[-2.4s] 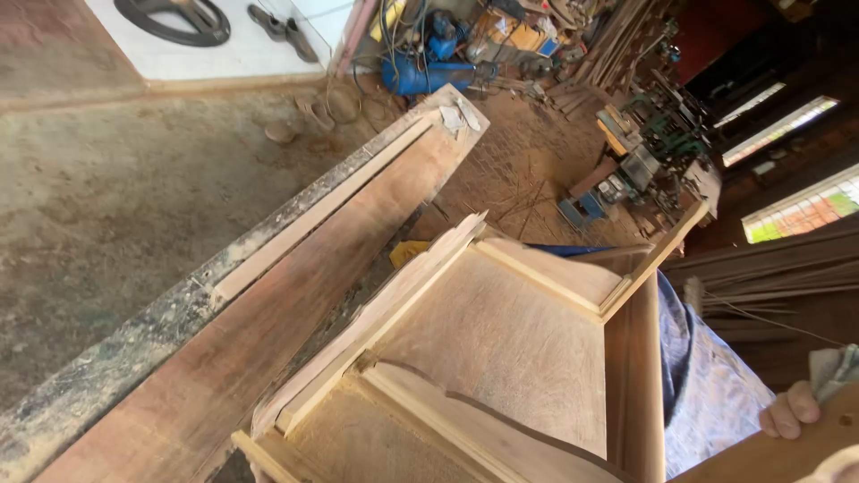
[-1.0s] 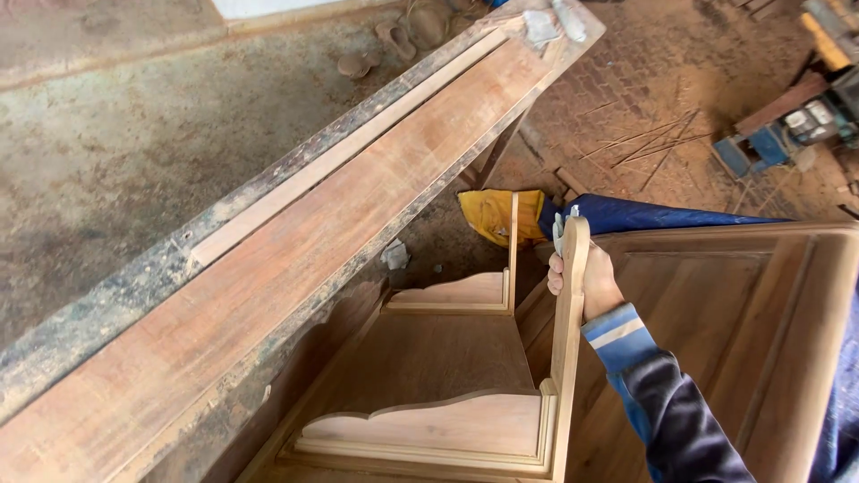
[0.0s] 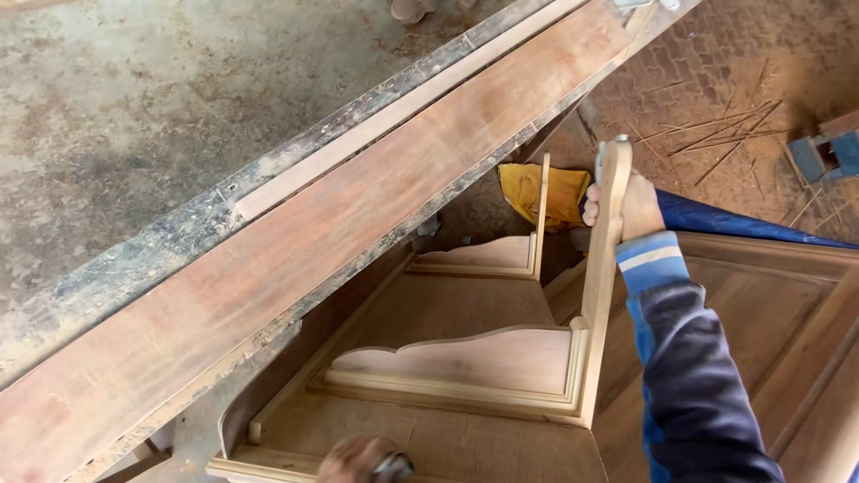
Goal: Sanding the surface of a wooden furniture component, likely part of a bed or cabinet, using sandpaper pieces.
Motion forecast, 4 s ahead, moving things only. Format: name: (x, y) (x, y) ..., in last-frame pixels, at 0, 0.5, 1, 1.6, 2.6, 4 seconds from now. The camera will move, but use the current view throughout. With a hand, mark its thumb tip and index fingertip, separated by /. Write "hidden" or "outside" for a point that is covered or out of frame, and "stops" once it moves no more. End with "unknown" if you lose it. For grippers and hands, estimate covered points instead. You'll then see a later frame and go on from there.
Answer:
wooden shelf unit with curved brackets: (443, 369) (442, 366) (484, 358) (594, 280) (602, 210) (672, 174)
small folded gray-blue sandpaper: (600, 164) (664, 474) (722, 406) (785, 332) (751, 229) (815, 206)
crumpled white-blue sandpaper: hidden (379, 471) (455, 433) (628, 331) (588, 185) (620, 199)
right hand: (612, 166)/(599, 175) (670, 471)/(651, 461) unknown

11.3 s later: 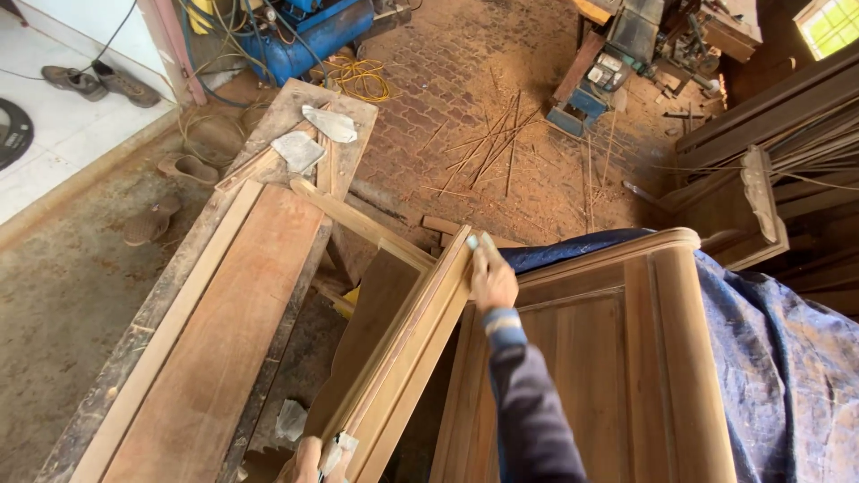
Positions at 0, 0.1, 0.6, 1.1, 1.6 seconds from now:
wooden shelf unit with curved brackets: hidden (395, 351) (380, 375) (364, 373) (355, 383)
small folded gray-blue sandpaper: (474, 243) (475, 248) (427, 325) (411, 359) (382, 403)
crumpled white-blue sandpaper: hidden (339, 460) outside outside outside
right hand: (480, 246)/(480, 236) (475, 257)/(477, 244) (427, 344)/(427, 322) (413, 376)/(413, 361) (380, 441)/(373, 419)

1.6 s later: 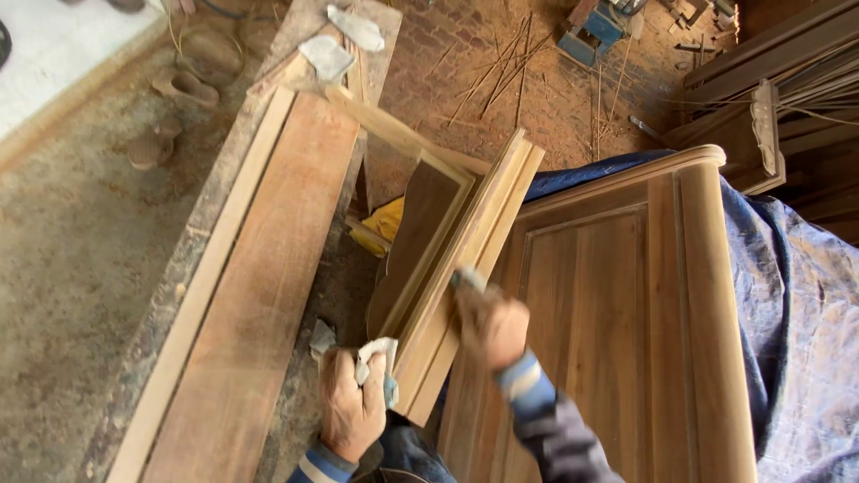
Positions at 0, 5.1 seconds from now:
small folded gray-blue sandpaper: (467, 279) (506, 202)
right hand: (467, 310)/(460, 292) (503, 199)/(514, 205)

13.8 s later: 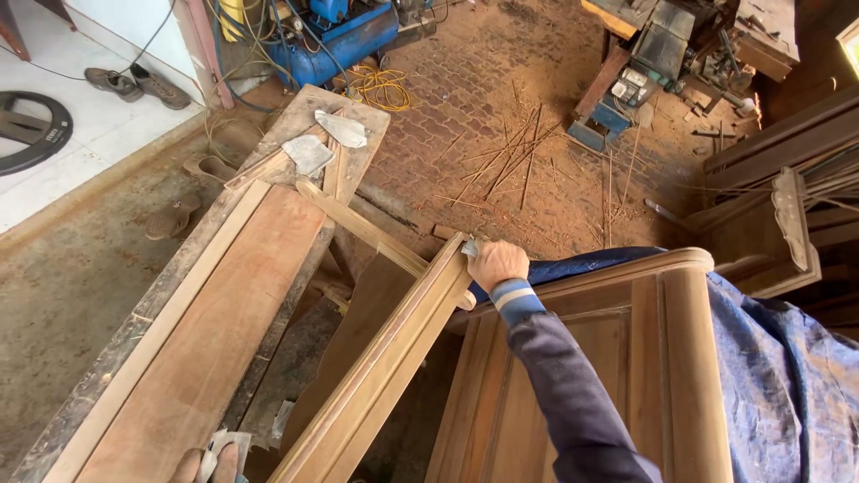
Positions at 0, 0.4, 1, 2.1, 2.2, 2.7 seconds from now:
wooden shelf unit with curved brackets: hidden hidden (352, 385) (312, 401) (315, 398) (321, 404)
small folded gray-blue sandpaper: (470, 248) (425, 323) (434, 333) (372, 466) (392, 439) (383, 420)
right hand: (464, 258)/(480, 258) (421, 328)/(430, 316) (431, 344)/(438, 336) (360, 481)/(379, 479) (380, 450)/(400, 458) (376, 437)/(386, 431)

